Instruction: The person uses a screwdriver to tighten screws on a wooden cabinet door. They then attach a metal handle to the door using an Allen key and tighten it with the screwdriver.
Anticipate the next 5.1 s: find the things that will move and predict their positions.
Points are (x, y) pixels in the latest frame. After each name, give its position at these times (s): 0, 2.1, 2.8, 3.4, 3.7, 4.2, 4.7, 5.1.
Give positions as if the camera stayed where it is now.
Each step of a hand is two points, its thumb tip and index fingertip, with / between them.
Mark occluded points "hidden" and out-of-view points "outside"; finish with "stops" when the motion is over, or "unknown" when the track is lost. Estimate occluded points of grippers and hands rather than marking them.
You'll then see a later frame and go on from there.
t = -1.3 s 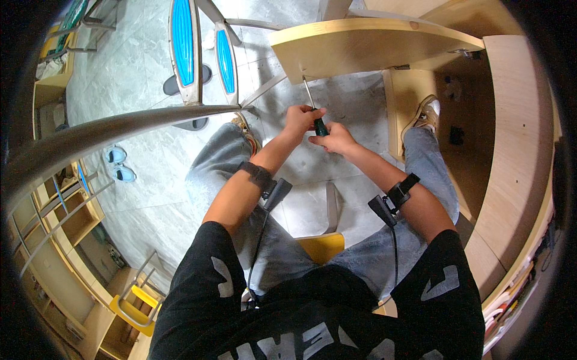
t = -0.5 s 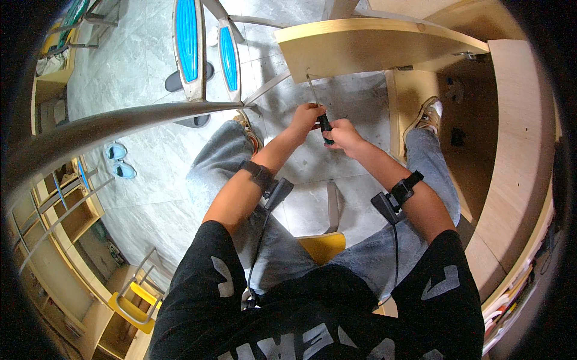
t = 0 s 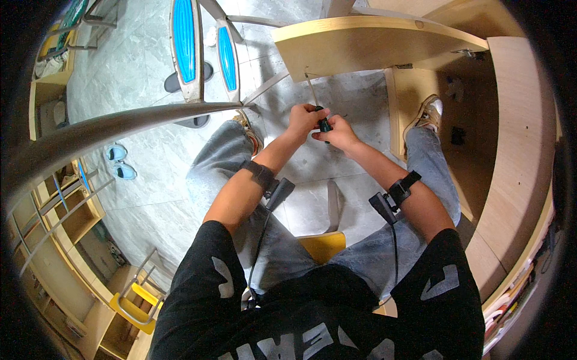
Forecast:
green-handled screwdriver: (320, 113) (320, 115) (318, 117) (320, 109) (331, 103) (385, 201) (539, 266) (541, 264)
wooden cabinet door: (373, 44) (373, 44) (373, 44) (372, 46) (370, 46) (372, 41) (385, 43) (385, 45)
metal door handle: hidden (274, 69) (274, 69) hidden hidden hidden hidden (288, 63)
left hand: (326, 110)/(321, 114) (324, 106)/(321, 107) (318, 112)/(316, 106) (302, 77)/(299, 66) (298, 74)/(299, 65) (301, 72)/(302, 63) (300, 73)/(297, 62) (289, 76)/(284, 66)
right hand: (314, 135)/(324, 128) (317, 136)/(320, 133) (320, 128)/(319, 130) (315, 133)/(328, 127) (339, 126)/(347, 116) (394, 231)/(403, 205) (519, 283)/(529, 275) (520, 283)/(528, 273)

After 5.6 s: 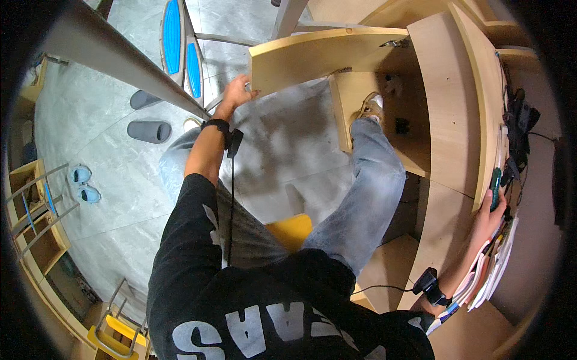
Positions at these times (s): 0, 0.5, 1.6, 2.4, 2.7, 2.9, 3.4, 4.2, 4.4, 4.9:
green-handled screwdriver: (498, 171) (490, 174) (490, 174) (490, 174) (490, 174) (490, 174) (493, 173) (496, 173) (497, 173) (325, 129)
wooden cabinet door: (326, 54) (330, 68) (303, 86) (340, 90) (337, 88) (333, 89) (298, 90) (317, 63) (317, 59) (290, 67)
metal door handle: (247, 86) hidden hidden (278, 117) (275, 117) (272, 118) hidden hidden hidden hidden
left hand: (255, 91)/(255, 80) (273, 114)/(269, 109) (267, 126)/(270, 112) (276, 114)/(276, 113) (275, 117)/(276, 114) (278, 122)/(281, 113) (271, 125)/(275, 112) (262, 104)/(264, 95) (259, 95)/(258, 88) (256, 92)/(258, 83)
right hand: (491, 192)/(498, 191) (343, 158)/(338, 156) (278, 115)/(277, 119) (302, 115)/(289, 114) (298, 116)/(291, 116) (291, 117)/(287, 118) (277, 121)/(273, 120) (477, 159)/(485, 152) (495, 192)/(502, 196) (360, 159)/(364, 147)

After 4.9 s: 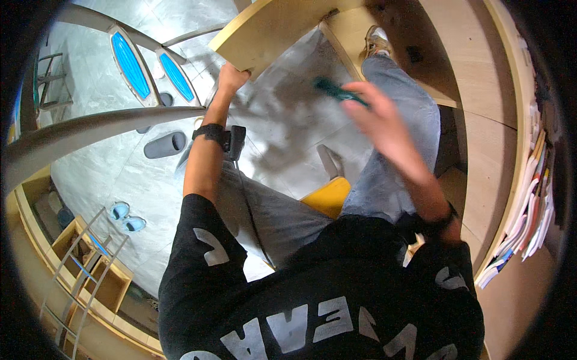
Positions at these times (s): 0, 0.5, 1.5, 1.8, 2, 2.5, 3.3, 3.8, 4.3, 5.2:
green-handled screwdriver: (323, 85) (291, 89) (290, 86) stops
right hand: (374, 108)/(375, 92) (305, 95)/(303, 96) (305, 93)/(301, 97) (305, 94)/(302, 98) (307, 93)/(305, 95) (304, 96)/(302, 102) (306, 97)/(304, 100) (306, 97)/(302, 104) (309, 96)/(301, 103) (301, 100)/(302, 105)

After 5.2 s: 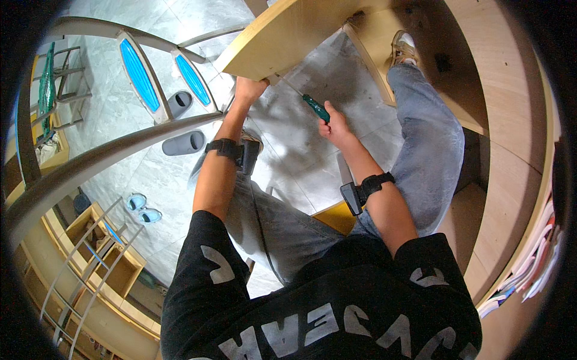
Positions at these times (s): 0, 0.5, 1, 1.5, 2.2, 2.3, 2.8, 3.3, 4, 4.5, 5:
green-handled screwdriver: (306, 97) (311, 99) (324, 102) (336, 100) (343, 103) (344, 102) (342, 107) hidden hidden hidden hidden
wooden cabinet door: (284, 35) (290, 34) (319, 29) (340, 27) (345, 28) (345, 28) (339, 26) (328, 18) (322, 16) (326, 18) (327, 17)
left hand: (268, 79)/(267, 66) (273, 84)/(272, 72) (280, 94)/(278, 81) (287, 82)/(289, 75) (292, 91)/(297, 85) (294, 95)/(298, 85) (297, 96)/(290, 85) (286, 86)/(283, 78) (285, 84)/(285, 74) (283, 82)/(284, 73) (285, 81)/(287, 69)
right hand: (322, 109)/(322, 114) (330, 106)/(328, 112) (342, 109)/(342, 105) (353, 108)/(353, 103) (363, 110)/(362, 110) stops

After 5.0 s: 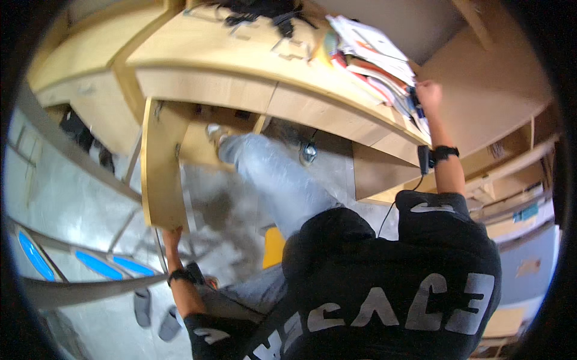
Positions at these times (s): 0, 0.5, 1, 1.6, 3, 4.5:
wooden cabinet door: (162, 166) (166, 184) (168, 190) (165, 186) (143, 177) (143, 177)
small metal screw: hidden hidden hidden (178, 225) (160, 202) (159, 192)
left hand: (180, 224)/(175, 216) (184, 227)/(178, 220) (187, 231)/(178, 224) (181, 230)/(175, 224) (154, 208)/(157, 202) (156, 199)/(156, 194)
right hand: (417, 84)/(420, 84) (199, 212)/(203, 215) (181, 221)/(183, 225) (179, 215)/(183, 220) (162, 196)/(168, 196) (158, 190)/(164, 190)

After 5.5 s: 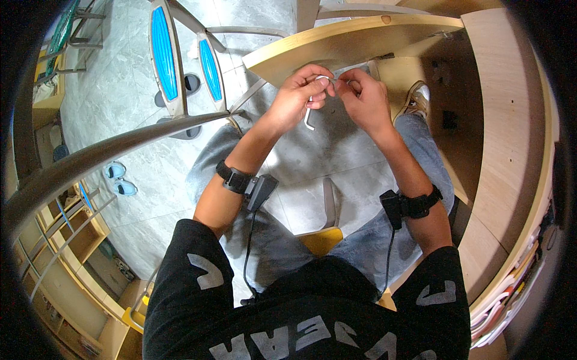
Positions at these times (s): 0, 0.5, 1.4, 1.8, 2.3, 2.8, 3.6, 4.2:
metal door handle: (309, 103) (310, 102) (311, 103) (330, 91) (321, 82) (324, 75) (327, 75) (328, 76)
small metal screw: (336, 80) (337, 80) (338, 81) (349, 73) (327, 57) (347, 54) stops
left hand: (324, 80)/(331, 78) (325, 81)/(331, 77) (326, 82)/(333, 79) (335, 99)/(341, 93) (328, 98)/(332, 95) (322, 92)/(331, 85) (324, 90)/(328, 91) (327, 89)/(330, 90)
right hand: (340, 82)/(342, 85) (341, 82)/(342, 84) (341, 81)/(342, 85) (357, 70)/(355, 79) (370, 84)/(360, 80) (353, 87)/(351, 82) (339, 101)/(336, 96) (346, 94)/(342, 80)

